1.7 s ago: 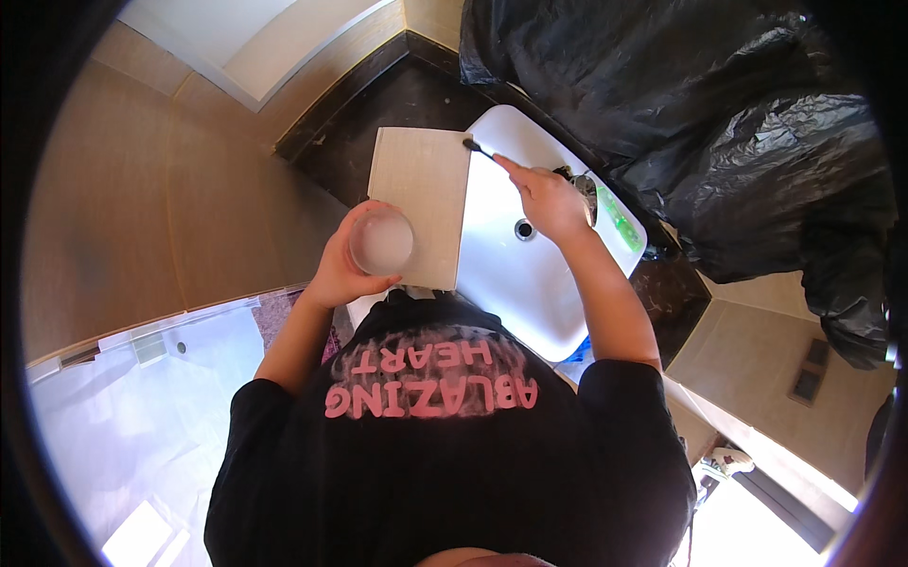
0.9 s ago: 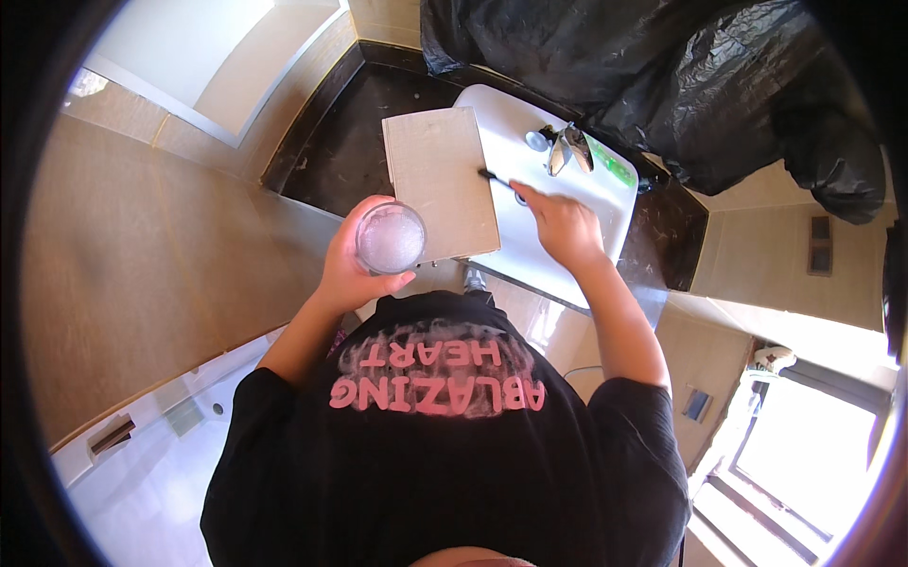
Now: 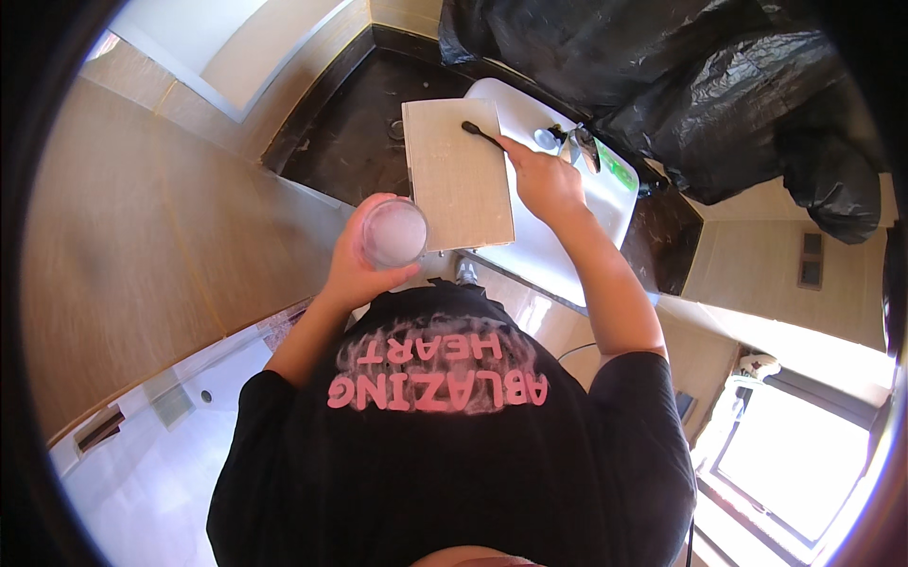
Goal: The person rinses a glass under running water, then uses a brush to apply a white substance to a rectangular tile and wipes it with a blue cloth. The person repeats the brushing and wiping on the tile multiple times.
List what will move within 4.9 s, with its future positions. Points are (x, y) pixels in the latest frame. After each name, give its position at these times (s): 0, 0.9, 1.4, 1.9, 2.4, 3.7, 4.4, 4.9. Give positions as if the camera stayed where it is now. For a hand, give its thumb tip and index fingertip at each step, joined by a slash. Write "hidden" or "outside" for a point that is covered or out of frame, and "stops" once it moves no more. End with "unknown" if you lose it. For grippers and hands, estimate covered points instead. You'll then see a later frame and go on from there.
clear glass cup: (393, 234) (405, 237) (398, 236) (371, 229) (395, 219) (395, 242) (402, 265) (418, 274)
black toothbrush: (497, 143) (451, 109) (423, 118) (438, 178) (462, 238) (465, 251) (488, 251) (465, 242)
left hand: (414, 269)/(394, 198) (425, 271)/(402, 200) (416, 271)/(393, 202) (391, 262)/(363, 193) (408, 256)/(393, 185) (413, 272)/(395, 203) (413, 302)/(403, 219) (423, 306)/(424, 237)
right hand: (523, 173)/(496, 147) (491, 137)/(454, 112) (476, 146)/(431, 127) (496, 201)/(446, 182) (503, 266)/(464, 231) (469, 291)/(467, 255) (489, 292)/(494, 252) (487, 294)/(475, 245)

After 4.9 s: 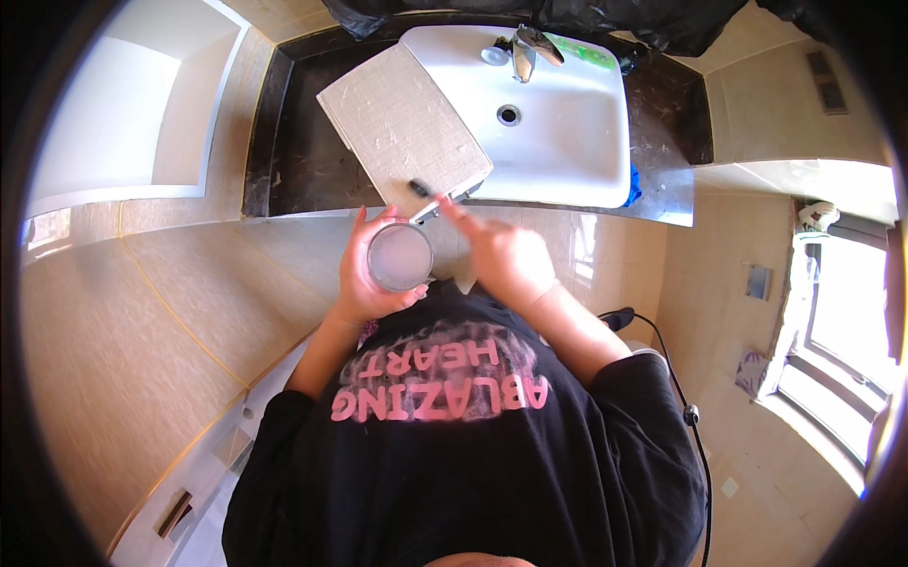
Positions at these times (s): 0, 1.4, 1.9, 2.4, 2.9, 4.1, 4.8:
clear glass cup: (400, 257) (415, 254) (418, 251) (420, 251) (399, 245) (407, 209) (410, 196)
black toothbrush: (437, 200) (424, 190) (375, 164) (352, 118) (344, 108) (407, 96) (430, 70)
left hand: (422, 286)/(387, 217) (440, 281)/(404, 219) (442, 280)/(406, 217) (444, 281)/(409, 219) (426, 279)/(389, 212) (443, 235)/(385, 176) (444, 219)/(380, 168)
right hand: (487, 243)/(448, 198) (486, 213)/(428, 187) (441, 180)/(382, 161) (415, 133)/(363, 119) (398, 114)/(352, 105) (454, 111)/(416, 88) (468, 90)/(439, 68)

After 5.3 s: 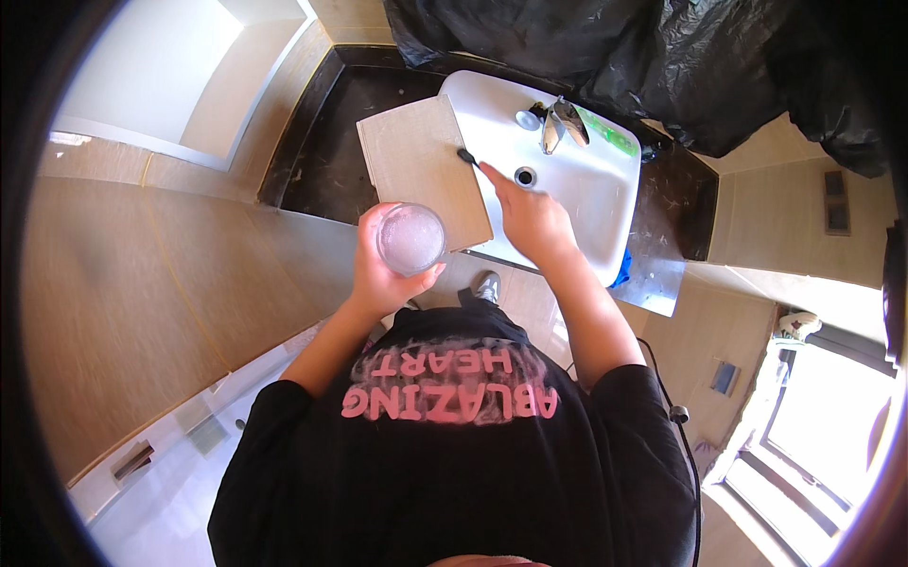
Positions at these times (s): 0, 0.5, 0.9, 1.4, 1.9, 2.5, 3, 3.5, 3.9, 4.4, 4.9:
clear glass cup: (410, 238) (409, 237) (408, 236) (374, 276) (342, 279) (368, 279) (405, 296) (409, 283) (406, 273) stops
black toothbrush: (480, 166) (489, 215) (531, 245) (433, 260) (447, 246) (477, 231) (418, 237) (438, 211) (433, 194) (402, 146) (390, 137)
left hand: (438, 267)/(394, 207) (437, 264)/(391, 204) (436, 265)/(393, 204) (404, 304)/(359, 240) (374, 298)/(321, 246) (400, 305)/(352, 244) (424, 325)/(398, 253) (425, 315)/(397, 250) (428, 303)/(392, 238) (437, 300)/(388, 233) (439, 295)/(386, 237)
right hand: (504, 193)/(486, 165) (516, 250)/(496, 213) (542, 271)/(536, 237) (478, 300)/(451, 258) (483, 288)/(454, 245) (506, 277)/(477, 233) (465, 271)/(431, 236) (490, 239)/(451, 206) (487, 217)/(445, 189) (447, 162)/(410, 153) (431, 141)/(397, 138)

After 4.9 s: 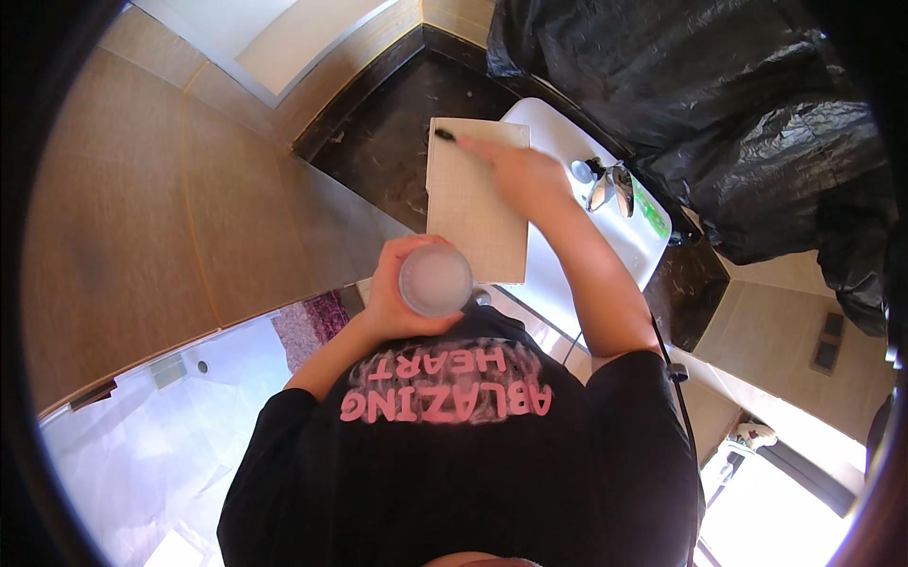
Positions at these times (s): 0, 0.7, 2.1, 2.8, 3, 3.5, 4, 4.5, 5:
clear glass cup: (434, 281) (437, 278) (432, 277) (444, 298) (458, 331) (534, 371) (595, 380) (599, 379) (521, 368)
black toothbrush: (460, 140) (532, 150) (535, 243) (534, 281) (526, 310) (550, 335) (598, 358) (612, 362) (536, 336)
blue cloth: (616, 338) (616, 338) (616, 338) (616, 338) (616, 338) (616, 338) (616, 338) (604, 329) (605, 306)
left hand: (455, 317)/(426, 244) (456, 314)/(431, 241) (453, 311)/(429, 240) (452, 341)/(461, 260) (457, 372)/(489, 290) (522, 404)/(557, 343) (585, 401)/(613, 361) (590, 397)/(617, 361) (528, 392)/(536, 338)
right hand: (499, 162)/(465, 144) (557, 180)/(535, 157) (552, 266)/(540, 238) (527, 310)/(535, 289) (513, 341)/(532, 311) (553, 362)/(562, 347) (600, 365)/(600, 361) (583, 339)/(597, 332) (621, 308)/(627, 302)

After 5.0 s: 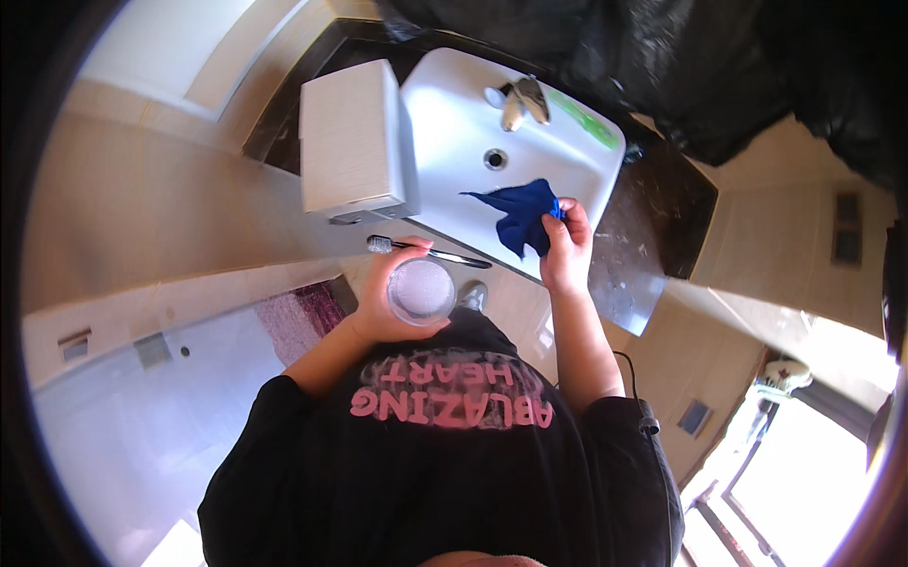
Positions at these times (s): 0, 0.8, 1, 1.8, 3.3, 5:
clear glass cup: (420, 292) (302, 257) (301, 252) (313, 220) (304, 225) (277, 231)
black toothbrush: (430, 254) (307, 223) (304, 213) (323, 185) (318, 191) (292, 198)
blue cloth: (522, 214) (329, 169) (327, 161) (362, 98) (367, 143) (317, 156)
left hand: (442, 324)/(423, 253) (318, 289)/(300, 222) (316, 284)/(302, 212) (332, 259)/(317, 178) (322, 261)/(313, 187) (294, 268)/(285, 192)
right hand: (545, 214)/(551, 207) (340, 212)/(317, 187) (334, 210)/(313, 182) (340, 83)/(336, 62) (382, 201)/(380, 153) (331, 203)/(311, 180)

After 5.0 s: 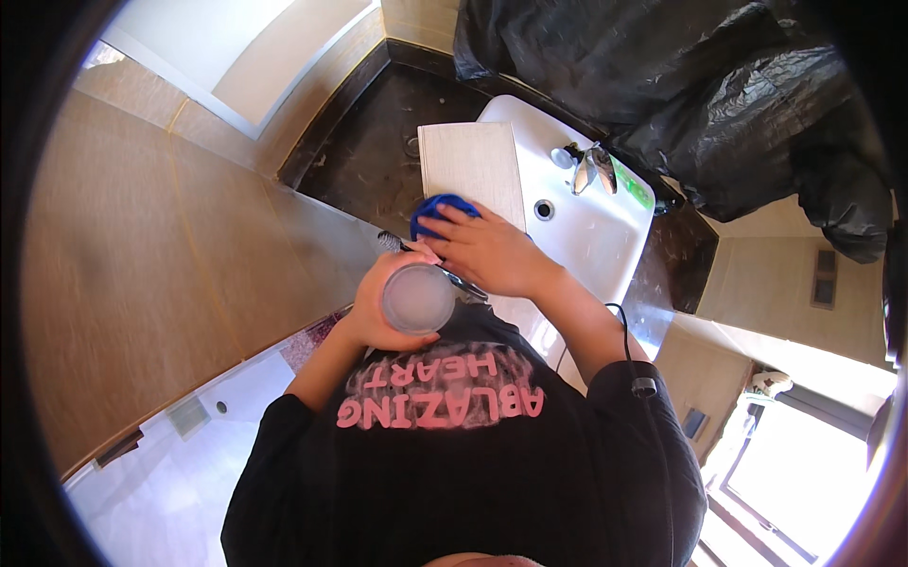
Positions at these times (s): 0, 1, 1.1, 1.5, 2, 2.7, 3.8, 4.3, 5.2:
clear glass cup: (417, 299) (425, 294) (424, 300) (410, 301) (404, 274) (427, 190) (453, 132) (474, 202) (546, 269)
black toothbrush: (434, 265) (451, 269) (446, 272) (434, 272) (429, 257) (455, 178) (478, 121) (494, 176) (568, 251)
blue cloth: (441, 215) (454, 220) (452, 232) (506, 222) (518, 157) (500, 310) (499, 302) hidden hidden
left hand: (435, 337)/(430, 260) (438, 332)/(439, 258) (436, 340)/(440, 264) (427, 339)/(424, 263) (422, 313)/(414, 242) (441, 213)/(441, 158) (463, 169)/(467, 105) (478, 253)/(486, 162) (548, 320)/(560, 233)
right hand: (452, 266)/(428, 238) (470, 262)/(445, 241) (474, 280)/(446, 264) (516, 250)/(498, 230) (519, 181)/(518, 162) (487, 294)/(494, 262) (483, 257)/(484, 237) (501, 238)/(491, 229) (558, 217)/(528, 212)

